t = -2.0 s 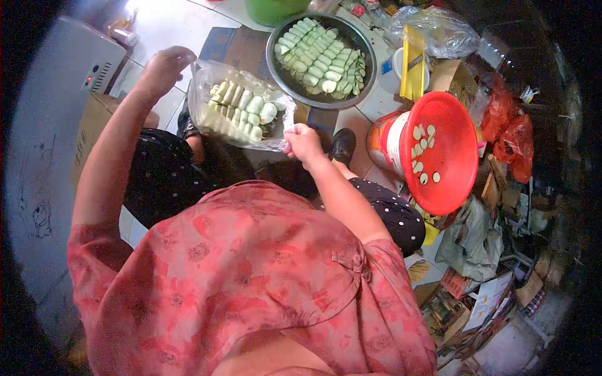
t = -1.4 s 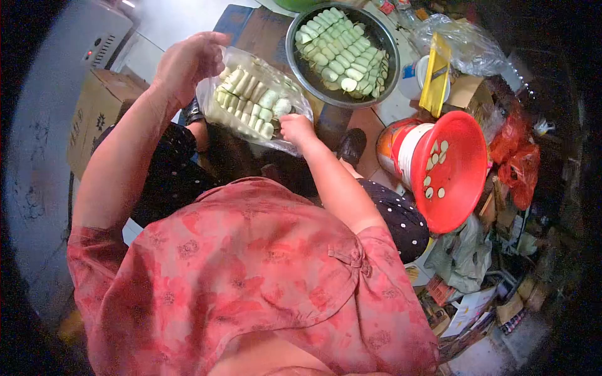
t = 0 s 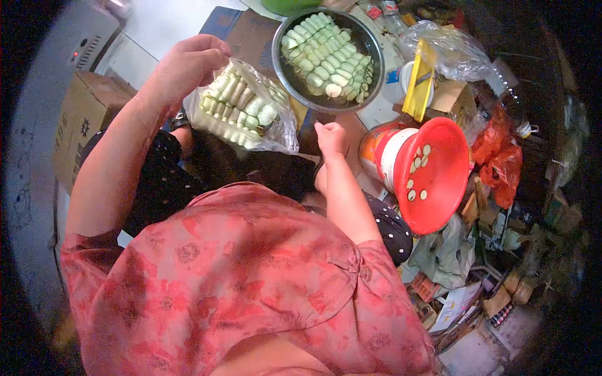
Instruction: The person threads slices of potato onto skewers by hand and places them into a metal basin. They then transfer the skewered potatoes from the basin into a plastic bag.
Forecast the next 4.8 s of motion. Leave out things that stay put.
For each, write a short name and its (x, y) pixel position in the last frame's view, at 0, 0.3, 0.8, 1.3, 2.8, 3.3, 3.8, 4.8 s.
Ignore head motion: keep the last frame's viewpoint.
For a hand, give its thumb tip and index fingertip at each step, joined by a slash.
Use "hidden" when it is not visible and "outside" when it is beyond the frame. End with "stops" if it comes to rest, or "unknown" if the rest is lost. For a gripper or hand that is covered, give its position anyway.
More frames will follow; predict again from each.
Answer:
clear plastic bag of skewers: (242, 107) (243, 106) (251, 91) (277, 79) (302, 59) (306, 60) (308, 55) (249, 76)
bunch of potato slice skewers: (350, 79) (350, 79) (350, 79) (350, 79) (339, 75) (342, 72) (341, 67) (370, 75)
left hand: (224, 58)/(229, 57) (224, 51)/(227, 47) (191, 34)/(197, 26) (223, 34)/(228, 31) (252, 37)/(256, 33) (263, 36)/(262, 35) (265, 42)/(266, 38) (223, 46)/(229, 42)
right hand: (316, 127)/(320, 131) (297, 131)/(312, 119) (317, 107)/(316, 106) (352, 83)/(367, 81) (347, 78)/(359, 78) (344, 73)/(351, 70) (339, 64)/(352, 67) (365, 75)/(393, 68)

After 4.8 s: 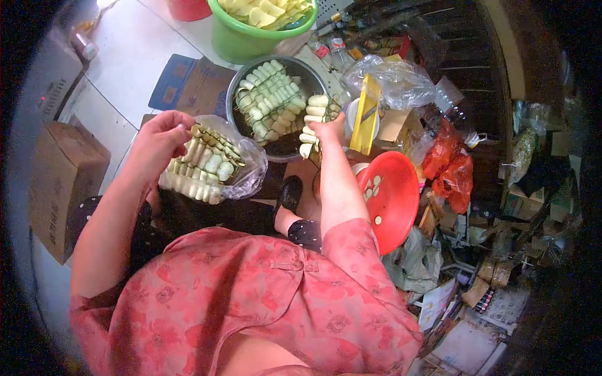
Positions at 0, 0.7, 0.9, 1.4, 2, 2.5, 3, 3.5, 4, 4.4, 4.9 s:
clear plastic bag of skewers: (213, 160) (182, 178) (179, 175) (182, 161) (190, 162) (190, 164) (193, 174) (199, 179) (220, 158) (231, 130) (237, 128)
bunch of potato slice skewers: (318, 125) (242, 161) (224, 165) (197, 166) (192, 178) (188, 177) (189, 181) (189, 183) (204, 178) (212, 159) (218, 155)
bunch of potato slice skewers: hidden (281, 137) (281, 137) (281, 137) (281, 137) (281, 137) (281, 137) (281, 137) (288, 134) (290, 128) (289, 122)
left hand: (187, 132)/(191, 125) (173, 124)/(179, 106) (172, 123)/(178, 103) (164, 124)/(174, 107) (165, 124)/(172, 113) (165, 125)/(172, 114) (176, 129)/(180, 119) (182, 140)/(184, 129) (191, 145)/(194, 134) (203, 136)/(203, 127) (211, 136)/(209, 127)
right hand: (313, 126)/(339, 114) (253, 176)/(246, 133) (234, 176)/(222, 137) (200, 171)/(193, 129) (196, 186)/(186, 152) (195, 184)/(194, 147) (201, 182)/(202, 156) (218, 194)/(227, 177) (286, 132)/(285, 138) (291, 125)/(287, 128) (287, 119)/(284, 119)

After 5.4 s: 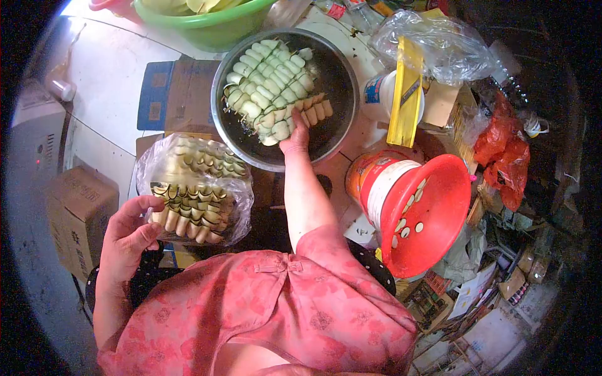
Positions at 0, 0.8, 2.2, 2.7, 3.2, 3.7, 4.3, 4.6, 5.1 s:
clear plastic bag of skewers: (194, 189) (180, 231) (155, 265) (161, 260) (169, 248) (164, 227) (162, 229) (165, 217) (175, 194)
bunch of potato slice skewers: (190, 214) (181, 255) (156, 279) (165, 276) (167, 269) (162, 249) (160, 252) (163, 242) (171, 223)
bunch of potato slice skewers: (295, 118) (316, 142) (183, 184) (185, 177) (175, 224) (174, 199) (172, 201) (177, 188) (194, 168)
bunch of potato slice skewers: hidden hidden (292, 132) (292, 132) (292, 132) (298, 125) (287, 117) (291, 113) (288, 111)
left hand: (158, 227)/(159, 203) (151, 239)/(152, 222) (106, 232)/(114, 201) (110, 231)/(117, 206) (111, 239)/(118, 210) (116, 236)/(119, 211) (118, 243)/(121, 217) (121, 238)/(125, 214) (129, 228)/(133, 206)
right hand: (295, 110)/(292, 105) (304, 128)/(309, 125) (194, 206)/(189, 164) (212, 196)/(204, 161) (302, 137)/(310, 134) (307, 125)/(309, 126) (284, 113)/(299, 106) (294, 115)/(305, 116) (288, 105)/(288, 101)

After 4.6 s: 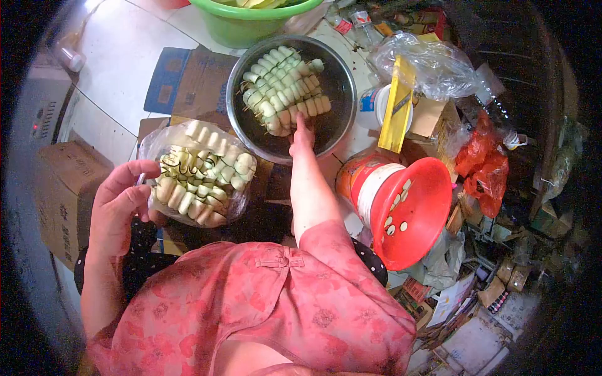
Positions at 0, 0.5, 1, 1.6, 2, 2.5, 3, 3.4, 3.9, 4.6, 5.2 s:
clear plastic bag of skewers: (198, 174) (209, 155) (202, 170) (173, 221) (164, 226) (160, 221) (175, 220) (179, 225) (187, 201) (193, 193) (197, 191)
bunch of potato slice skewers: (190, 199) (201, 182) (195, 197) (168, 242) (165, 243) (159, 241) (168, 245) (177, 247) (180, 248) (183, 243) (188, 241)
bunch of potato slice skewers: (220, 145) (234, 134) (229, 146) (184, 188) hidden hidden hidden hidden hidden hidden hidden
bunch of potato slice skewers: (298, 112) (296, 109) (302, 118) (320, 131) (247, 168) (209, 175) (206, 170) (196, 186) (195, 220) (203, 213) (208, 210)
left hand: (145, 189)/(152, 168) (158, 179)/(162, 162) (153, 186)/(161, 169) (141, 198)/(149, 182) (129, 181)/(141, 159) (119, 180)/(131, 157) (136, 187)/(146, 166) (120, 182)/(129, 162) (126, 187)/(132, 162) (120, 183)/(127, 161) (116, 181)/(124, 160)
right hand: (300, 114)/(307, 118) (296, 104)/(294, 102) (297, 110)/(308, 112) (315, 130)/(338, 125) (274, 181)/(277, 140) (216, 185)/(214, 145) (196, 188)/(196, 148) (216, 185)/(217, 158) (246, 179)/(245, 164) (241, 197)/(251, 189) (277, 195)/(275, 196)

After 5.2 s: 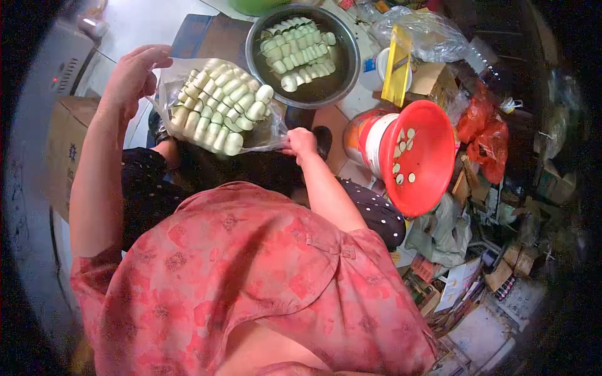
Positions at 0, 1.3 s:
clear plastic bag of skewers: (218, 106) (223, 123)
bunch of potato slice skewers: (207, 129) (214, 149)
bunch of potato slice skewers: (233, 96) (243, 113)
left hand: (162, 53)/(168, 49) (168, 106)/(173, 98)
right hand: (288, 135)/(286, 136) (282, 122)/(295, 115)

